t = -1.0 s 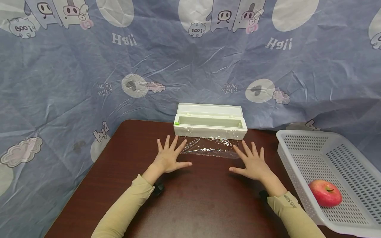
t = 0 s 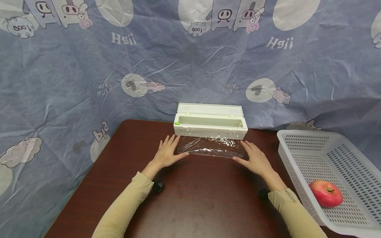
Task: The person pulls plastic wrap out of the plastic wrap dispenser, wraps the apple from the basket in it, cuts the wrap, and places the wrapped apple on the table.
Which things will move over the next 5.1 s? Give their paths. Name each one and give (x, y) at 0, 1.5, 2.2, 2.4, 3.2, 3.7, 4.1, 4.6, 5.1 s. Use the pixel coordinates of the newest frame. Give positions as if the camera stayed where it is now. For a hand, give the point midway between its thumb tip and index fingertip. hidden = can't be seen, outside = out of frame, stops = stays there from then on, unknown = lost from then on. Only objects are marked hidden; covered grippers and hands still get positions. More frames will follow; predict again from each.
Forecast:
clear plastic wrap sheet: (211, 146) (210, 146) (210, 146) (210, 146) (211, 145) (211, 142) (210, 140) stops
left hand: (187, 144) (183, 137) (186, 138) (187, 139) (185, 138) (184, 135) (183, 133) stops
right hand: (242, 150) (246, 141) (245, 142) (244, 144) (246, 142) (248, 139) (248, 138) (250, 136) (252, 135)

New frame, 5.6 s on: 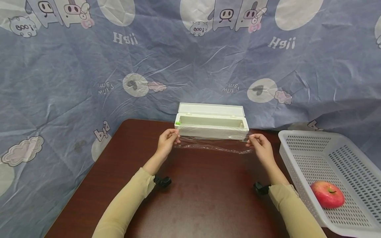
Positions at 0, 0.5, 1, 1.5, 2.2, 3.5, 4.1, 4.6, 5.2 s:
clear plastic wrap sheet: (213, 139) (213, 140) (213, 139) (214, 139) (214, 140) (217, 141) (215, 150) (214, 157) (212, 160)
left hand: (183, 132) (181, 132) (180, 132) (179, 131) (177, 132) (176, 133) (174, 146) (173, 159) (174, 165)
right hand: (255, 137) (257, 138) (259, 139) (260, 140) (263, 140) (269, 142) (267, 155) (265, 167) (260, 173)

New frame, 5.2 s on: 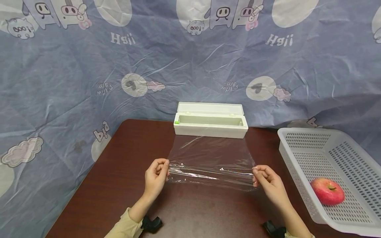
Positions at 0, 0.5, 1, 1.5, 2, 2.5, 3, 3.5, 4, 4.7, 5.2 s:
clear plastic wrap sheet: (211, 159) (211, 162) (211, 165) stops
left hand: (172, 164) (173, 167) (175, 175) (177, 178) stops
right hand: (258, 171) (256, 176) (255, 181) (253, 184) (252, 185) (252, 185) (253, 185) (259, 180) (281, 176) (337, 176) (349, 179)

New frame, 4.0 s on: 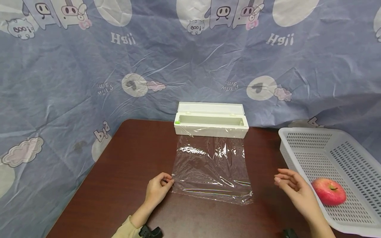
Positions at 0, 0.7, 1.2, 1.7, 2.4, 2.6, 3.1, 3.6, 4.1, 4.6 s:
right hand: (282, 176) (339, 177) (351, 179) (351, 180) (339, 181) (337, 179) (339, 179) (337, 180) (338, 181) (335, 184)

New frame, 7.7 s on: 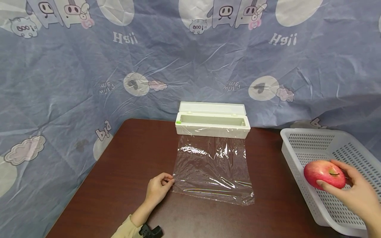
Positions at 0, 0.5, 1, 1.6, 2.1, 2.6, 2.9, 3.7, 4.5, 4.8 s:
red apple: (324, 175) (301, 173) (282, 170) (259, 166) (240, 163) (229, 163) (224, 164) (216, 169) (214, 171) (213, 171)
right hand: (330, 171) (306, 170) (287, 166) (263, 162) (243, 159) (233, 160) (227, 161) (219, 166) (215, 169) (215, 169)

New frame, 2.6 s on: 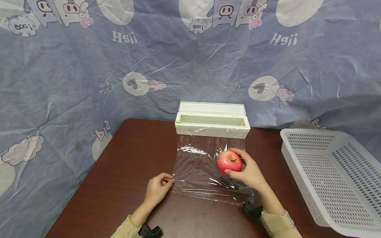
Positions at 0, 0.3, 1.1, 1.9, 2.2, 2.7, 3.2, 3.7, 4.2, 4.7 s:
red apple: (229, 163) (224, 165) (216, 169) (214, 171) (213, 171) stops
right hand: (233, 161) (227, 161) (218, 166) (215, 169) (214, 169) (214, 169) (214, 169) (215, 170) (220, 169) (228, 174)

